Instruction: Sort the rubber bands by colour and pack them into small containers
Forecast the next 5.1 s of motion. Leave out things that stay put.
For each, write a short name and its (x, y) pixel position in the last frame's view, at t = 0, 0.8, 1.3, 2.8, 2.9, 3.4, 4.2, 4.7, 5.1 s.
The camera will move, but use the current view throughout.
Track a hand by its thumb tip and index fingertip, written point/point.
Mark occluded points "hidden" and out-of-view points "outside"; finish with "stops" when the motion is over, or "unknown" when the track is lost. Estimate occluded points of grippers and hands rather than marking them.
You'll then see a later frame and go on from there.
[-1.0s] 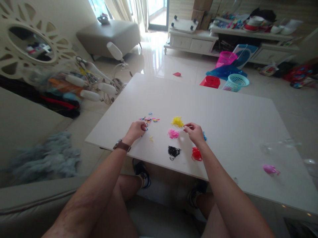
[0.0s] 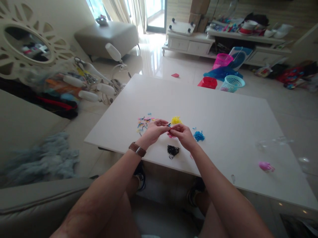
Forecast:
black rubber band: (169, 126) (179, 129) (184, 133) (182, 135) (180, 136) (175, 146) hidden hidden hidden
blue rubber band: (169, 124) (179, 127) (185, 131) (187, 132) (188, 131) (188, 131) (187, 132) (188, 132) (202, 133)
left hand: (170, 128)/(167, 124) (181, 131)/(176, 127) (186, 135)/(182, 130) (184, 134)/(180, 130) (182, 135)/(180, 131) (171, 148)/(177, 145) (184, 137)/(182, 134) (184, 133)/(182, 133) (159, 119)/(159, 120)
right hand: (169, 131)/(170, 130) (198, 146)/(196, 145) (197, 147)/(196, 148) (187, 132)/(187, 133) (189, 131)/(188, 131) (189, 132)/(188, 132) (188, 132)/(187, 133) (191, 133)/(189, 132) (204, 135)/(202, 134)

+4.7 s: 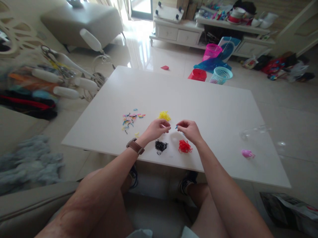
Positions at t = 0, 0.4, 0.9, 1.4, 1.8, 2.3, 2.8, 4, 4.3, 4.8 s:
blue rubber band: (176, 127) (191, 127) hidden hidden hidden hidden hidden hidden hidden hidden
left hand: (171, 128)/(170, 128) (145, 115)/(145, 116) (123, 121)/(123, 118) (129, 125)/(128, 123) (127, 123)/(129, 123) (136, 117)/(133, 115) (147, 121)/(148, 119) (155, 124)/(154, 123) (155, 125)/(155, 123) (160, 127)/(157, 124)
right hand: (179, 127)/(177, 127) (192, 128)/(191, 128) (190, 125)/(189, 124) (189, 125)/(188, 126) (189, 126)/(188, 127) (187, 126)/(186, 127) (180, 127)/(179, 128) (167, 117)/(169, 116) (162, 118)/(164, 119) (156, 124)/(159, 123)

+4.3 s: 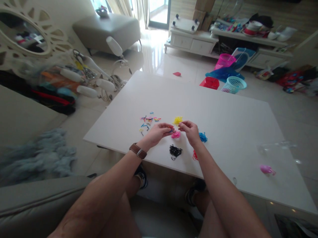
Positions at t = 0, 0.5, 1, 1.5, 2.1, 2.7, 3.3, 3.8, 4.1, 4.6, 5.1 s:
red rubber band: hidden (175, 129) (194, 146) hidden hidden hidden hidden hidden hidden hidden hidden
blue rubber band: hidden hidden hidden hidden hidden hidden hidden hidden (190, 128) (198, 128) (205, 134)
left hand: (173, 129)/(172, 128) (178, 132)/(174, 129) (179, 134)/(176, 133) (181, 135)/(180, 135) (184, 137)/(182, 136) (186, 135)/(184, 134) (180, 122)/(178, 120) (185, 121)/(182, 119) (193, 127)/(188, 126) (184, 127)/(184, 126) (187, 129)/(186, 126)
right hand: (179, 123)/(180, 124) (174, 129)/(176, 129) (194, 146)/(196, 146) (194, 141)/(194, 142) (183, 138)/(182, 138) (188, 134)/(187, 135) (196, 130)/(194, 127) (197, 129)/(195, 129) (190, 130)/(189, 129) (199, 127)/(199, 129) (205, 135)/(205, 135)

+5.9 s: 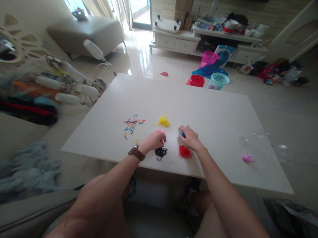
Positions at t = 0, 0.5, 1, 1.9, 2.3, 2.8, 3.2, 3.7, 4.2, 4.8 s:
black rubber band: hidden hidden hidden hidden hidden (164, 134) (174, 129) (163, 145) (158, 150) hidden
blue rubber band: hidden hidden hidden (134, 128) (150, 132) (162, 134) (162, 132) (162, 130) (161, 128) (166, 129)
left hand: (161, 145)/(165, 144) (159, 143)/(164, 144) (129, 133)/(127, 127) (132, 130)/(131, 131) (148, 132)/(146, 133) (163, 135)/(163, 135) (164, 135)/(165, 133) (160, 128)/(160, 126) (161, 128)/(159, 126) (166, 130)/(163, 130)
right hand: (180, 135)/(179, 128) (180, 133)/(180, 130) (180, 131)/(180, 128) (180, 131)/(180, 129) (176, 131)/(174, 130) (164, 136)/(163, 135) (173, 130)/(173, 129) (164, 146)/(163, 146) (159, 150)/(158, 149) (166, 132)/(166, 128)

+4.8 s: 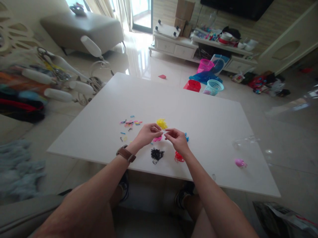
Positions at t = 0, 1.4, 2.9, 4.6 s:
blue rubber band: (164, 132) (164, 139) (186, 134) hidden
left hand: (164, 133)/(161, 133) (163, 139)/(163, 141) (123, 138)/(124, 133) (120, 137)/(120, 137)
right hand: (164, 135)/(164, 131) (164, 139)/(164, 139) (185, 134)/(186, 134) (185, 135)/(184, 136)

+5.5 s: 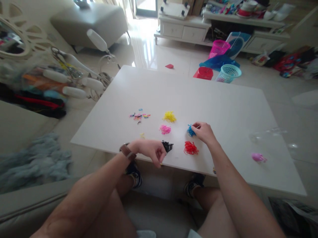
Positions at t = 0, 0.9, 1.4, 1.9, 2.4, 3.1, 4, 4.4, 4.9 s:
black rubber band: (162, 165) (178, 146) (174, 139) hidden hidden hidden hidden hidden hidden
blue rubber band: hidden hidden hidden hidden (171, 131) (188, 123) (198, 126) hidden hidden
dark rubber band: hidden hidden hidden hidden hidden hidden hidden (134, 116) (144, 128)
left hand: (159, 170)/(158, 164) (178, 150)/(173, 146) (176, 139)/(171, 137) (172, 131)/(171, 131) (174, 130)/(170, 129) (169, 115)/(167, 114) (140, 108)/(141, 106) (134, 121)/(134, 119) (140, 130)/(141, 130)
right hand: (193, 128)/(191, 129) (180, 130)/(181, 132) (175, 140)/(177, 138) (171, 139)/(172, 139) (171, 133)/(172, 132) (190, 124)/(189, 126) (199, 127)/(198, 128) stops

